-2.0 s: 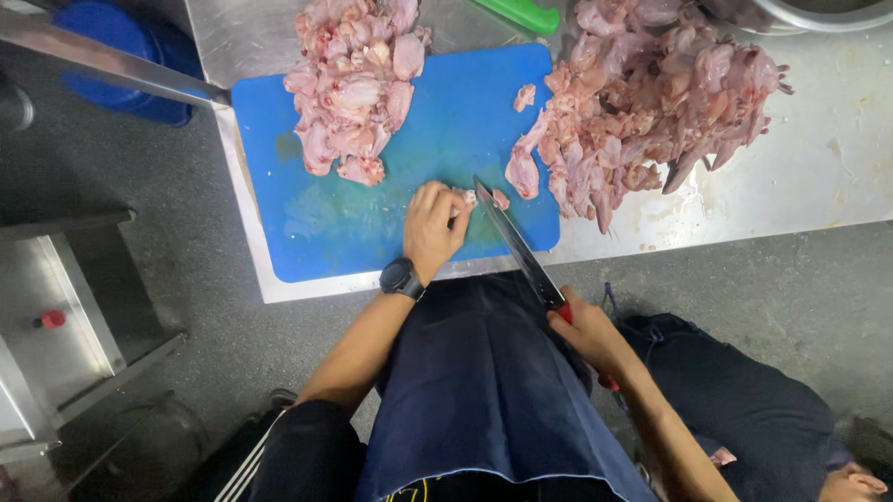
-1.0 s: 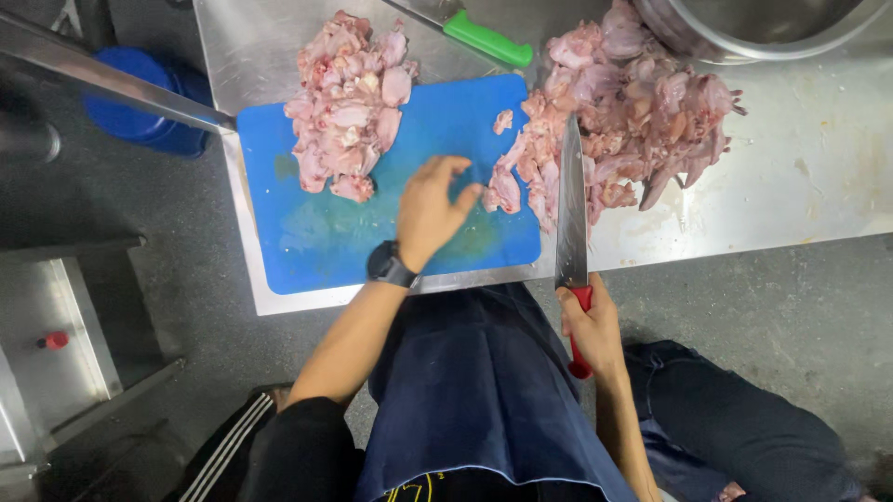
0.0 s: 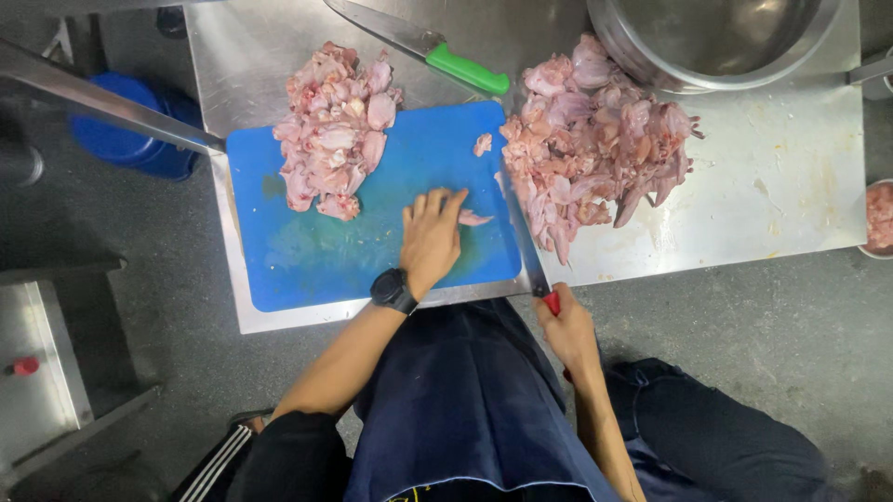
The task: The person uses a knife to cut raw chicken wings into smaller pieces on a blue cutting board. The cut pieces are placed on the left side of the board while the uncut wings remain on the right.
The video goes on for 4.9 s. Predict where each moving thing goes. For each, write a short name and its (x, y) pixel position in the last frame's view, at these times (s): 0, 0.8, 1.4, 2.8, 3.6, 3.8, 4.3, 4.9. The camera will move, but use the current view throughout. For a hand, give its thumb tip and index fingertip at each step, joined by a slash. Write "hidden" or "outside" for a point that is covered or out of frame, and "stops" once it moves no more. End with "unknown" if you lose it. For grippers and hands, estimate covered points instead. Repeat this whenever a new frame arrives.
red-handled chef's knife: (533, 265) (501, 279) (479, 248) (506, 269) (525, 273) (521, 275) (523, 269) (574, 244)
chicken wing flat with tip: (463, 216) (452, 234) (452, 242) hidden hidden hidden hidden hidden
chicken wing with meaty drumette: hidden hidden hidden hidden hidden hidden (596, 92) (487, 218)
left hand: (455, 229)/(464, 193) (446, 240)/(444, 234) (446, 245)/(445, 241) (299, 152)/(256, 134) (596, 109)/(580, 92) (595, 102)/(580, 97) (611, 77)/(602, 85) (475, 235)/(468, 226)
right hand: (534, 302)/(546, 303) (505, 307)/(504, 304) (477, 281)/(494, 279) (526, 316)/(538, 307) (539, 309)/(552, 299) (540, 310)/(555, 295) (532, 308)/(546, 297) (572, 287)/(577, 292)

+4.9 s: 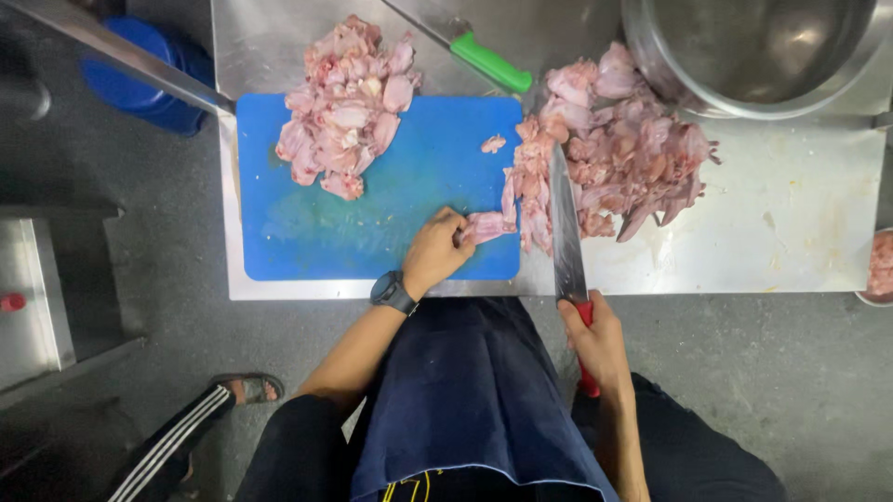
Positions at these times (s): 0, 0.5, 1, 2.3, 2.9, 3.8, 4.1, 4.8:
red-handled chef's knife: (569, 262) (506, 262) (463, 220) (528, 248) (501, 261) (508, 302) (536, 247) (471, 221)
chicken wing with meaty drumette: (486, 226) (460, 228) (459, 231) (435, 220) (457, 217) (448, 207) (467, 236) (462, 231)
left hand: (472, 242)/(466, 232) (471, 242)/(458, 218) (468, 243)/(460, 233) (435, 241)/(448, 216) (460, 230)/(456, 214) (450, 211)/(443, 202) (460, 248)/(478, 236) (464, 245)/(463, 239)
right hand: (562, 305)/(567, 310) (519, 300)/(528, 292) (484, 266)/(497, 255) (526, 296)/(533, 296) (505, 304)/(514, 304) (522, 351)/(536, 344) (536, 296)/(547, 296) (490, 270)/(500, 267)

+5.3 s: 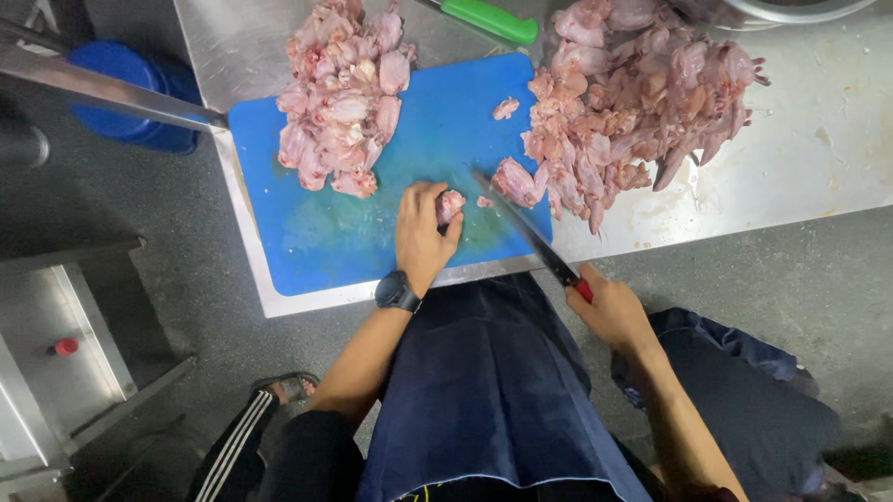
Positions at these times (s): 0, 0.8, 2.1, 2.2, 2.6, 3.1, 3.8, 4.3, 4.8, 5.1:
red-handled chef's knife: (544, 251) (577, 199) (603, 198) (604, 203) (514, 238) (516, 164) (495, 166) stops
chicken wing with meaty drumette: (449, 205) (397, 201) (270, 139) stops
chicken wing flat with tip: (518, 181) (518, 181) (520, 191) (514, 182) (404, 164) (466, 220) (471, 250) (483, 252) (483, 255) (486, 263)
left hand: (455, 213)/(441, 188) (382, 194)/(405, 170) (521, 202)/(518, 179) (516, 182)/(510, 160) (408, 177)/(390, 146) (468, 219)/(456, 196) (491, 237)/(485, 220) (500, 246)/(494, 227) (501, 249)/(497, 229) (508, 252)/(501, 231)
right hand: (568, 289)/(581, 284) (569, 257)/(572, 255) (583, 257)/(586, 258) (583, 253)/(586, 253) (537, 276)/(551, 266) (538, 219)/(554, 194) (509, 239)/(509, 217) (527, 218)/(533, 216) (547, 222)/(544, 198) (524, 239)/(524, 227)

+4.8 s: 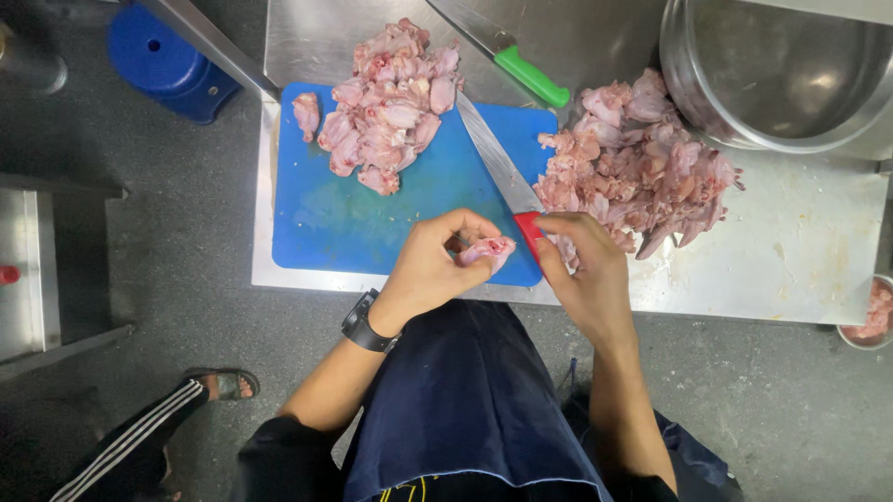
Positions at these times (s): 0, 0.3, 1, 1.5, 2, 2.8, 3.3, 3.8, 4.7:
red-handled chef's knife: (508, 179) (508, 179) (508, 179) (508, 179) (525, 190) (486, 286) hidden hidden (481, 191)
chicken wing flat with tip: (486, 251) (488, 256) (487, 258) (492, 246) (488, 220) (494, 258) (494, 238) (489, 228) (478, 206)
left hand: (496, 261)/(496, 241) (502, 262)/(499, 243) (493, 265)/(498, 247) (464, 231)/(487, 208) (467, 251)/(471, 220) (495, 270)/(494, 263) (514, 249)/(510, 243) (507, 233)/(503, 226) (470, 224)/(469, 219)
right hand: (541, 245)/(543, 223) (519, 253)/(522, 241) (543, 241)/(551, 237) (591, 233)/(585, 228) (541, 267)/(556, 232) (531, 310)/(533, 300) unknown

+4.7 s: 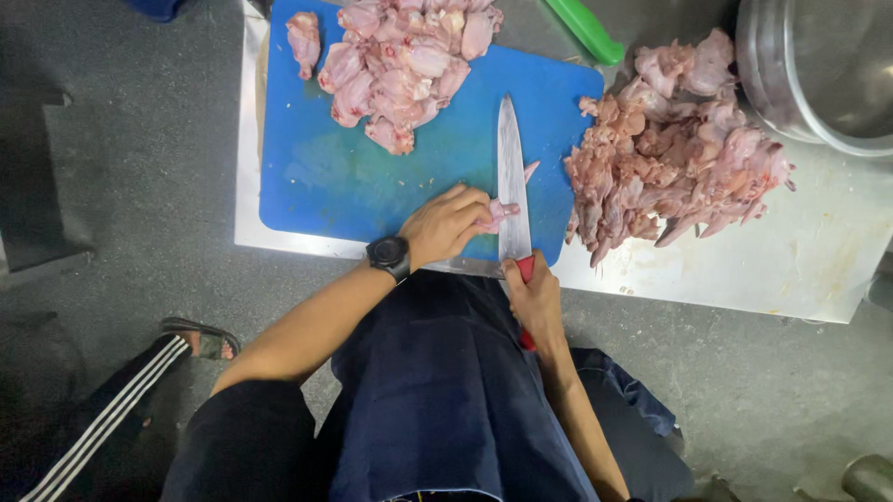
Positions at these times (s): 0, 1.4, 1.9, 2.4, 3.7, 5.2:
red-handled chef's knife: (515, 220) (605, 261) (612, 281) (651, 314) (703, 311) (737, 226)
chicken wing flat with tip: (495, 213) (500, 217) (381, 116) hidden hidden hidden
whole raw chicken wing: hidden hidden hidden hidden (599, 141) (531, 177)
left hand: (484, 232)/(483, 226) (487, 240)/(484, 228) (401, 134)/(395, 116) (451, 120)/(451, 88) (599, 126)/(608, 105) (530, 195)/(530, 153)
right hand: (509, 272)/(518, 280) (578, 302)/(587, 308) (564, 298)/(564, 305) (573, 324)/(570, 333) (611, 312)/(609, 313) (631, 264)/(632, 260)

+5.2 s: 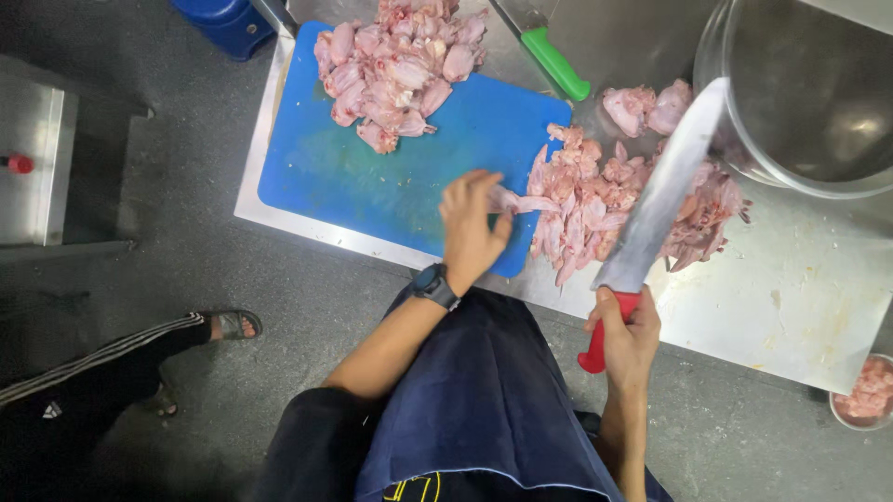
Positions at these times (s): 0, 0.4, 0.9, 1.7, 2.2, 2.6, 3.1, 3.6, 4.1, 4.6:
red-handled chef's knife: (649, 223) (522, 247) (506, 244) (471, 196) (568, 229) (540, 234) (531, 250) (536, 249) (507, 245) (488, 211)
whole raw chicken wing: (508, 202) (487, 215) (471, 213) (475, 215) (437, 188) (470, 213) (485, 233) (487, 235) (480, 231) (489, 233)
chicken wing flat with tip: hidden hidden hidden hidden (534, 175) (515, 177) stops
left hand: (508, 220)/(507, 180) (483, 228)/(475, 207) (473, 219)/(467, 201) (470, 222)/(463, 214) (428, 198)/(420, 189) (475, 215)/(477, 201) (493, 238)/(494, 230) (498, 243)/(491, 234) (485, 245)/(483, 229) (486, 241)/(484, 240)
right hand: (600, 291)/(602, 289) (526, 286)/(534, 286) (518, 280)/(528, 265) (490, 259)/(506, 253) (560, 274)/(578, 271) (530, 275)/(540, 277) (524, 288)/(534, 292) (527, 289)/(538, 294) (522, 287)/(535, 280) (511, 277)/(523, 271)

